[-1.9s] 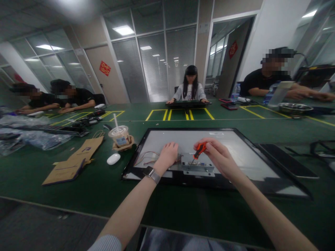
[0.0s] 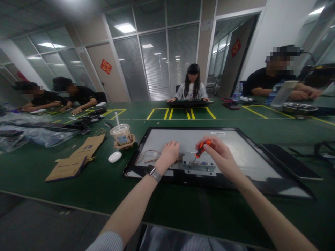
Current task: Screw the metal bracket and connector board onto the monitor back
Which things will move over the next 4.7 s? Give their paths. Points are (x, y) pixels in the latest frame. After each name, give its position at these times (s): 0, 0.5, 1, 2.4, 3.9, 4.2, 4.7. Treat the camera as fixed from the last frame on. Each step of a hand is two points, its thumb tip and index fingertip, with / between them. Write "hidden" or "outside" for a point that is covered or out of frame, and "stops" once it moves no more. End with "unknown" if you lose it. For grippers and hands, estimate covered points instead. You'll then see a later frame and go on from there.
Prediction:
right hand: (204, 145)/(201, 144) (206, 143)/(201, 142) (210, 140)/(202, 140) stops

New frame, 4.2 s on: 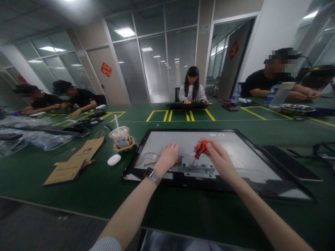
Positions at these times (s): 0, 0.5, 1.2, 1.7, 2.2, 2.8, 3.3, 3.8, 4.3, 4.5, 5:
right hand: (206, 143)/(199, 143) (206, 143)/(199, 143) (206, 143)/(199, 143) (207, 143)/(199, 142) (207, 143)/(199, 142) (205, 144)/(199, 144) (210, 143)/(207, 147) (209, 144)/(204, 147) (207, 145)/(202, 147) (205, 146)/(199, 143) (206, 145)/(201, 143)

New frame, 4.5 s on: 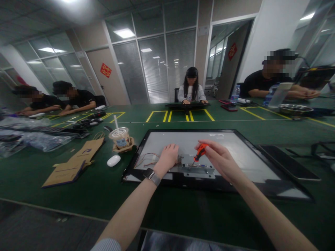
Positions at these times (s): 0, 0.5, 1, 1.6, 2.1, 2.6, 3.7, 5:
right hand: (204, 147)/(198, 144) (205, 146)/(200, 144) (206, 145)/(199, 144) (206, 144)/(199, 140) (204, 146)/(197, 140) (203, 147)/(200, 147) (210, 140)/(203, 141) (209, 143)/(202, 138)

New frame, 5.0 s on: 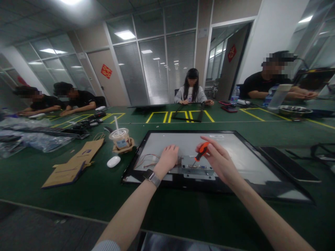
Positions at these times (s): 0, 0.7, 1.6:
right hand: (209, 144)/(202, 139) (203, 148)/(200, 141) (203, 149)/(198, 137)

